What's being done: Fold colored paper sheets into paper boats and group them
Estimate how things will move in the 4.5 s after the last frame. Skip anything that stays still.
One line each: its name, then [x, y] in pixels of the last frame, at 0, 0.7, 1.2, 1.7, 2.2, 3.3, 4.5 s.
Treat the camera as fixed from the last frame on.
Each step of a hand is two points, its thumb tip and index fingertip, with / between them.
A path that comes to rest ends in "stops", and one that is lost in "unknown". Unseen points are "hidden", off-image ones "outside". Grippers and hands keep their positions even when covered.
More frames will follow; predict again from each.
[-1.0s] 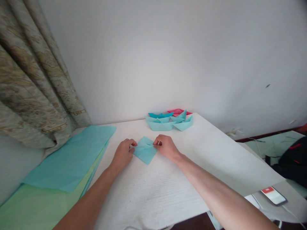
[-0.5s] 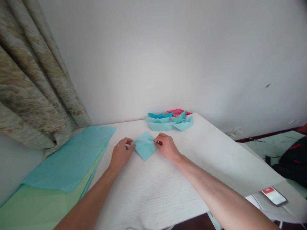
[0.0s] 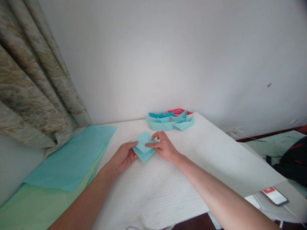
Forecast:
light blue origami paper: [144, 147] [145, 138] [145, 138] [147, 143] [147, 143] [141, 137] [140, 136]
left hand: [140, 143]/[142, 140] [138, 138]/[140, 135] [139, 139]/[141, 135] [148, 149]/[149, 147] [148, 150]/[149, 148] [142, 144]/[142, 142] [140, 139]/[142, 137]
right hand: [153, 145]/[145, 146] [153, 137]/[152, 138] [152, 139]/[151, 137] [150, 143]/[150, 140] [153, 138]/[153, 139] [148, 146]/[151, 146] [149, 148]/[145, 144]

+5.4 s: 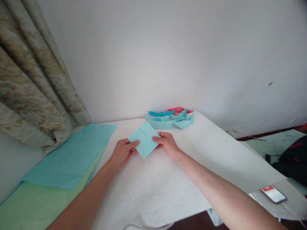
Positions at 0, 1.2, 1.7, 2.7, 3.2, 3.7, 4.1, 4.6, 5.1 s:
light blue origami paper: [144, 139] [144, 141] [139, 144] [139, 144] [140, 137] [145, 143] [150, 154] [149, 160] [148, 155]
left hand: [141, 142]/[142, 140] [142, 143]/[144, 141] [138, 141]/[141, 136] [133, 134]/[136, 134] [140, 138]/[138, 142] [145, 142]/[142, 148] [149, 150]/[148, 156] [149, 152]/[145, 162] [146, 147]/[143, 157]
right hand: [152, 138]/[152, 139] [150, 140]/[148, 145] [147, 152]/[141, 142] [146, 146]/[147, 149] [145, 148]/[148, 155] [146, 147]/[154, 156] [148, 145]/[157, 153] [153, 135]/[160, 147] [151, 138]/[155, 149]

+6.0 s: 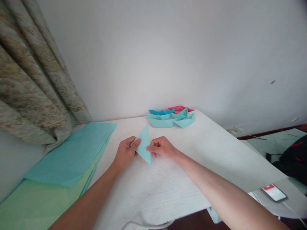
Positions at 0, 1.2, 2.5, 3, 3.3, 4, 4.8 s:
light blue origami paper: [143, 145] [145, 145] [144, 143] [143, 143] [142, 145] [136, 144] [142, 141]
left hand: [142, 140]/[139, 149] [149, 145]/[148, 132] [148, 141]/[147, 134] [148, 142]/[146, 133] [148, 144]/[146, 132] [138, 143]/[138, 131] [140, 141]/[139, 132]
right hand: [147, 148]/[153, 154] [147, 152]/[151, 156] [147, 147]/[149, 143] [146, 147]/[146, 136] [145, 149]/[142, 136] [138, 147]/[138, 132] [148, 138]/[144, 133]

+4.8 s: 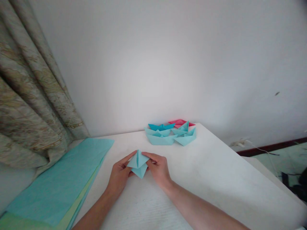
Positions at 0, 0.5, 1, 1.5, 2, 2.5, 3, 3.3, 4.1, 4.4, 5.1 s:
light blue origami paper: [139, 164] [139, 163] [137, 164] [140, 160] [140, 159] [138, 168] [131, 166] [135, 161] [137, 173] stops
left hand: [137, 163]/[137, 151] [132, 164]/[137, 155] [136, 160]/[138, 154] [141, 165]/[142, 162] [142, 167]/[143, 165] [137, 161]/[139, 156] [128, 154]/[131, 154] [134, 158]/[135, 158] [136, 162]/[137, 171] [135, 162]/[138, 168] [135, 161]/[139, 164]
right hand: [145, 159]/[141, 153] [146, 162]/[141, 156] [142, 159]/[140, 153] [144, 156]/[144, 153] [141, 161]/[143, 164] [137, 168]/[140, 170] [133, 172]/[137, 176] [135, 168]/[139, 171] [141, 161]/[145, 165] [141, 162]/[145, 166] [143, 162]/[147, 167]

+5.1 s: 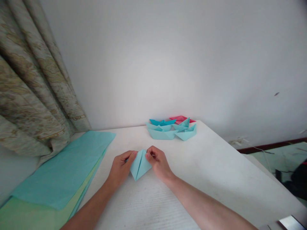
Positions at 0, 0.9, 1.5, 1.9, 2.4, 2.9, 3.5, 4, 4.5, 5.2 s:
light blue origami paper: [140, 165] [138, 170] [138, 168] [137, 165] [141, 157] [140, 147] [138, 156] [148, 164] [142, 156] [143, 165]
left hand: [137, 153]/[141, 156] [143, 157]/[145, 155] [141, 154]/[143, 155] [136, 150]/[138, 149] [130, 146]/[133, 146] [122, 144]/[122, 148] [132, 149]/[131, 142] [141, 157]/[146, 157] [139, 154]/[138, 153] [142, 158]/[139, 167]
right hand: [145, 154]/[149, 158] [143, 154]/[144, 158] [144, 153]/[146, 158] [147, 149]/[149, 155] [156, 143]/[156, 148] [164, 140]/[161, 144] [145, 152]/[145, 143] [157, 143]/[149, 146] [154, 144]/[146, 145] [142, 156]/[141, 155]

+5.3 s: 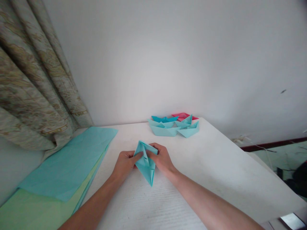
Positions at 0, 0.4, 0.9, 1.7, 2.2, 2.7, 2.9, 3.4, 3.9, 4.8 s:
light blue origami paper: [146, 161] [141, 158] [141, 164] [136, 164] [142, 158] [147, 146] [145, 140] [142, 144] [143, 148] [147, 144]
left hand: [145, 153]/[144, 160] [144, 150]/[145, 151] [149, 157]/[152, 153] [135, 144]/[147, 156] [149, 158]/[149, 162] [143, 154]/[141, 148] [136, 145]/[130, 137] [132, 143]/[133, 145] [139, 149]/[138, 142] [137, 144]/[142, 152]
right hand: [146, 151]/[145, 149] [151, 145]/[142, 147] [141, 155]/[140, 155] [142, 157]/[147, 160] [146, 148]/[148, 156] [158, 139]/[157, 142] [159, 139]/[158, 141] [156, 142]/[154, 146] [151, 146]/[151, 145] [155, 143]/[156, 142]

